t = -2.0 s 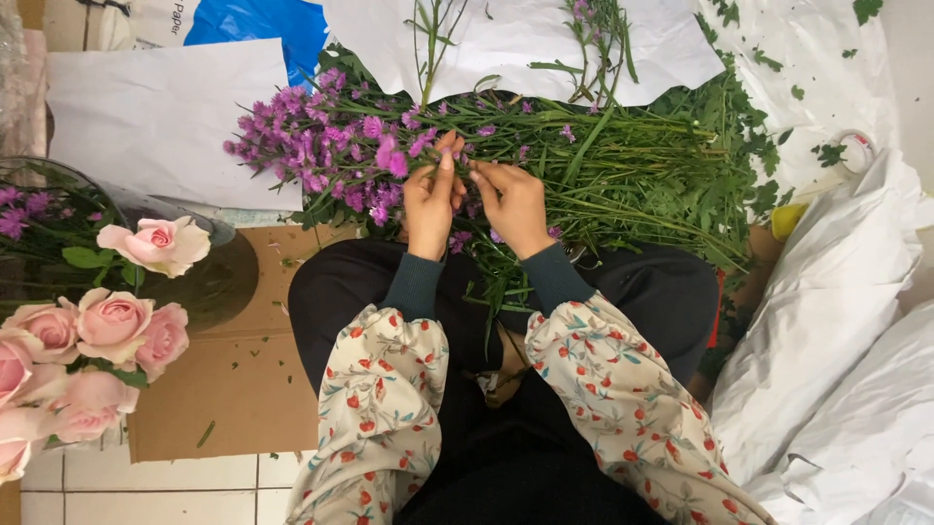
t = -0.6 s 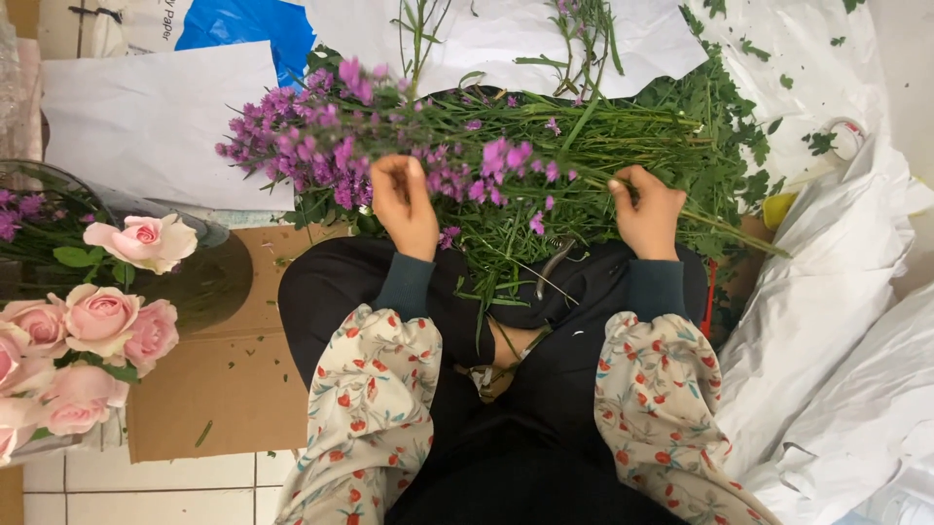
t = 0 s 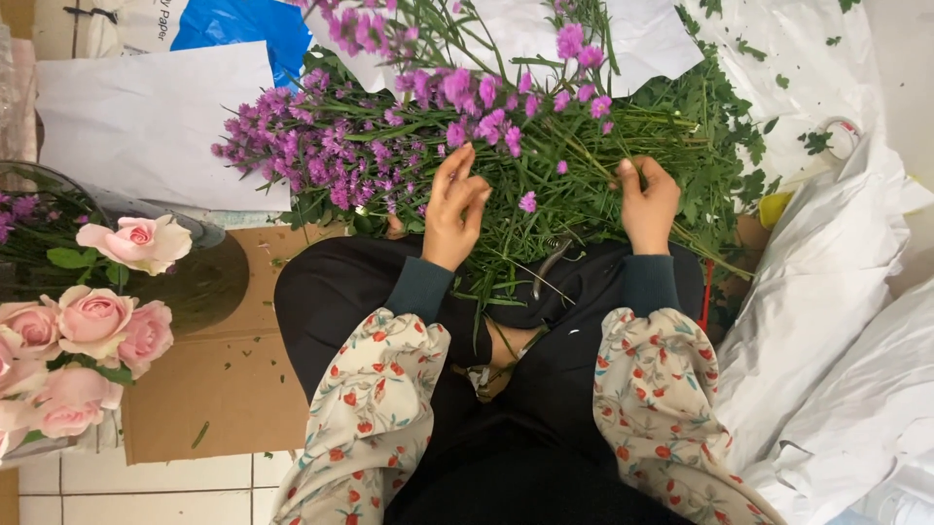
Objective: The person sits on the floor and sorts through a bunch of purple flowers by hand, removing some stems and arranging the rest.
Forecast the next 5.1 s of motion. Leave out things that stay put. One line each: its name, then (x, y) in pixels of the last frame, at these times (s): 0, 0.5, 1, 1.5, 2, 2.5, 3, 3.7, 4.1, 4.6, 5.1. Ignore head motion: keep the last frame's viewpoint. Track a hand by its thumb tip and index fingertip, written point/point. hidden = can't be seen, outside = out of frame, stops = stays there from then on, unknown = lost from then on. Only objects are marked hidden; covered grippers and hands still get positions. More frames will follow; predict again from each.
long branching stem of purple flowers: (528, 105) (536, 106) (442, 155) (429, 148) stops
left hand: (479, 192)/(489, 184) (505, 197)/(510, 170) (478, 178)/(480, 165) (479, 175)/(480, 185) (482, 175)/(487, 187) (488, 174)/(495, 192) (482, 177)/(490, 176) (484, 180)/(487, 167) (488, 176)/(499, 175) (487, 178)/(495, 174) (485, 179)/(496, 186)
right hand: (631, 164)/(617, 175) (634, 148)/(622, 165) (563, 188)/(561, 196) (542, 183)/(535, 179) (557, 185)/(535, 184) (550, 189)/(549, 195) (532, 185)/(525, 181) (540, 196)/(544, 202) (546, 179)/(556, 187) (555, 187)/(557, 193) (584, 186)/(582, 184)

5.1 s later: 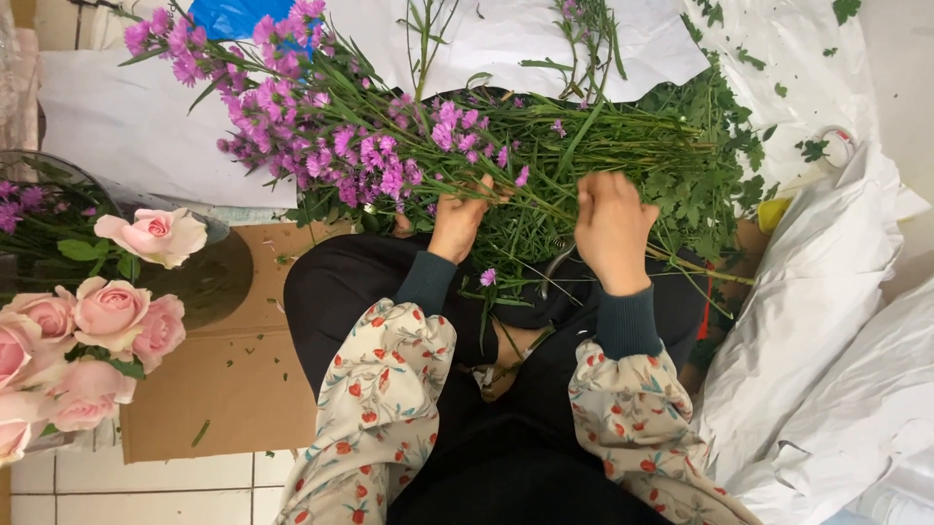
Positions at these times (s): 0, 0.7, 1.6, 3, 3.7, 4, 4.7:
long branching stem of purple flowers: (432, 152) (431, 162) (429, 163) stops
left hand: (487, 184)/(497, 192) (490, 187)/(500, 179) (494, 187)/(506, 179) (496, 183)/(491, 142) (495, 183)/(495, 144) (495, 186)/(492, 145) (501, 183)/(499, 142)
right hand: (586, 194)/(584, 191) (572, 165)/(575, 160) (544, 124)/(534, 131) (534, 146)/(527, 158) (534, 141)/(531, 150) (550, 149)/(545, 158) (553, 148)/(543, 166)

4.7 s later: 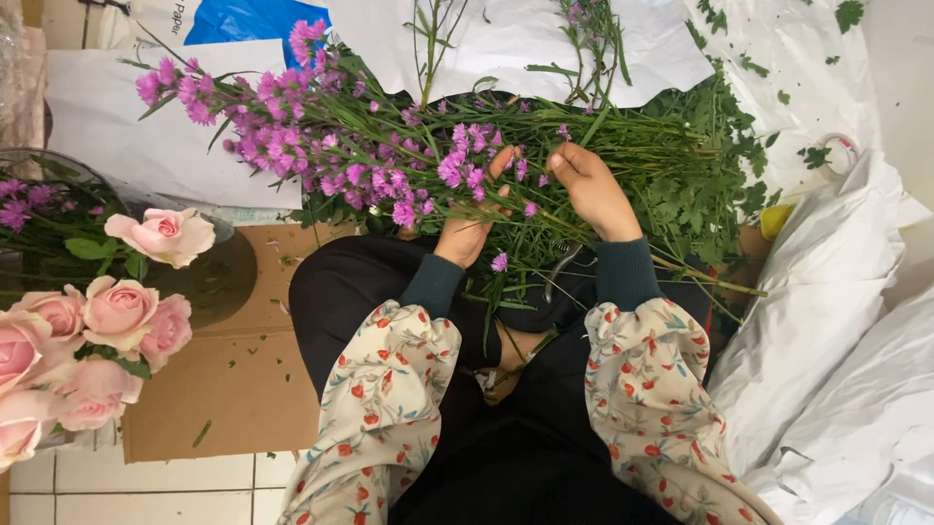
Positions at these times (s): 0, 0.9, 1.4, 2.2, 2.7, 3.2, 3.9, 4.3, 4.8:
left hand: (507, 188)/(506, 148) (506, 190)/(502, 168) (507, 195)/(504, 175) (508, 191)/(502, 170) (504, 175)/(509, 146) (502, 172)/(511, 156) (511, 181)/(509, 164) stops
right hand: (560, 154)/(549, 172) (524, 185)/(530, 190) (535, 193)/(543, 203) (537, 189)/(545, 202) (533, 196)/(541, 205) (511, 199)/(518, 194) (521, 187)/(519, 188) (525, 186)/(523, 192) (516, 185)/(517, 187)

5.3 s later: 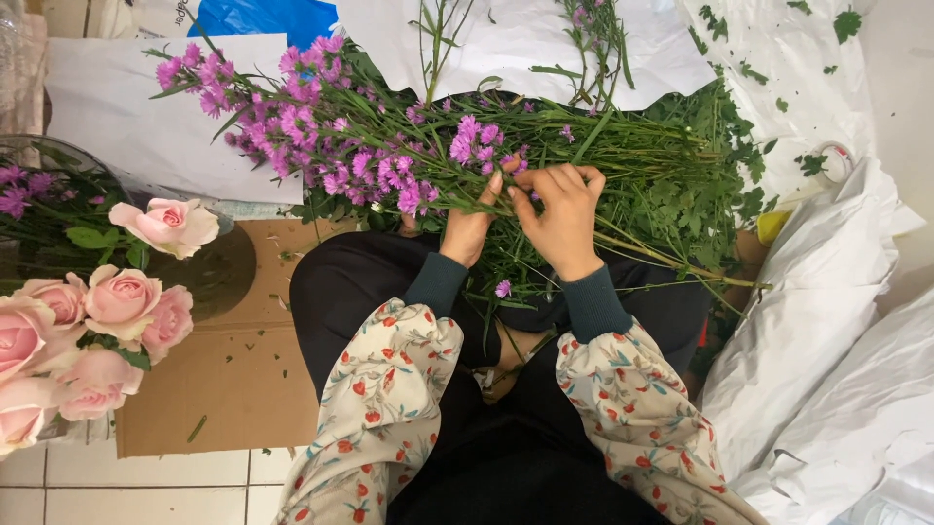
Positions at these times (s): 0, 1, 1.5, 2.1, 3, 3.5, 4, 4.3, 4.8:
long branching stem of purple flowers: (438, 166) (437, 168) (437, 168) (438, 167) (440, 163) (448, 150) (456, 151) (451, 155) (452, 160)
left hand: (508, 173)/(511, 167) (504, 172)/(504, 161) (504, 179)/(502, 171) (503, 179)/(500, 171) (501, 171)/(504, 170) (505, 181)/(499, 214) (509, 191)/(515, 174) (516, 194)/(519, 175) (527, 201)/(528, 181)
right hand: (516, 185)/(518, 184) (515, 185)/(520, 188) (521, 188)/(517, 186) (512, 201)/(517, 209) (546, 190)/(540, 186) (563, 208)/(566, 200) (566, 204)/(575, 187) (548, 182)/(521, 185) (524, 179)/(527, 178)

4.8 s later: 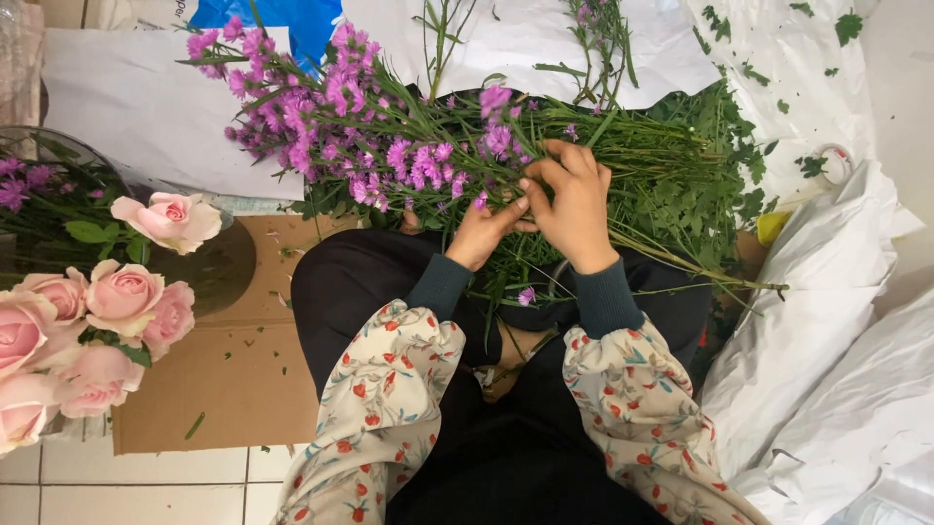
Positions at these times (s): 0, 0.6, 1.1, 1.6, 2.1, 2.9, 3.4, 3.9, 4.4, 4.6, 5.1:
long branching stem of purple flowers: (455, 160) (456, 159) (459, 158) (455, 159) (463, 149) (460, 157) (456, 162) (456, 161) (460, 157) (465, 155) (478, 146)
left hand: (530, 202)/(531, 182) (526, 201)/(528, 184) (533, 213)/(531, 187) (535, 212)/(534, 181) (521, 199)/(524, 179) (532, 199)/(540, 200) (522, 211)/(527, 211) (525, 209)/(530, 207) (533, 200)/(539, 188) (531, 197)/(537, 182) (515, 187)/(517, 171)
right hand: (528, 181)/(531, 180) (536, 189)/(533, 188) (510, 194)/(509, 190) (537, 195)/(549, 203) (576, 212)/(584, 216) (522, 179)/(521, 179) (509, 179)/(515, 177) (525, 172)/(527, 179) (545, 175)/(542, 182) (578, 165)/(569, 163) (582, 236)/(605, 203)

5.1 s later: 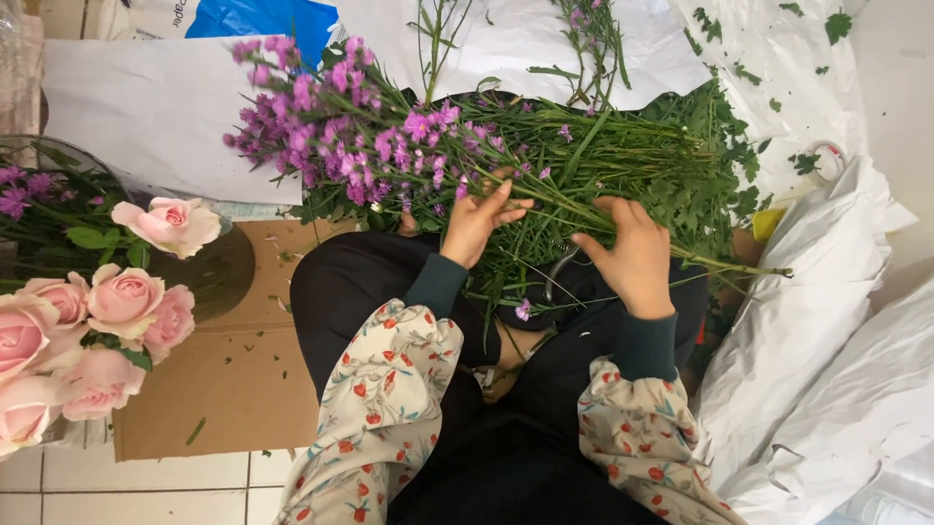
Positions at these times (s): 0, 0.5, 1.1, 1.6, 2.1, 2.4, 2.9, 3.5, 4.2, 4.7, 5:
long branching stem of purple flowers: (470, 149) (498, 126) (524, 110) (495, 131) (475, 140) (475, 138) (475, 139) (475, 138) (476, 150) stops
left hand: (508, 188)/(510, 173) (494, 182)/(484, 162) (498, 192)/(473, 152) (467, 170)/(465, 164) (471, 167)/(474, 176) (482, 175)/(484, 171) (492, 179)/(491, 182) (484, 180)/(486, 180) (419, 152)/(425, 144) (401, 148)/(412, 159) (410, 156)/(412, 151)
right hand: (574, 236)/(596, 202) (628, 217)/(631, 209) (642, 211)/(637, 210) (625, 216)/(629, 215) (614, 221)/(620, 220) (618, 221)/(622, 218) (620, 220)/(622, 219) (619, 219)/(621, 218) (622, 223)/(629, 224) stops

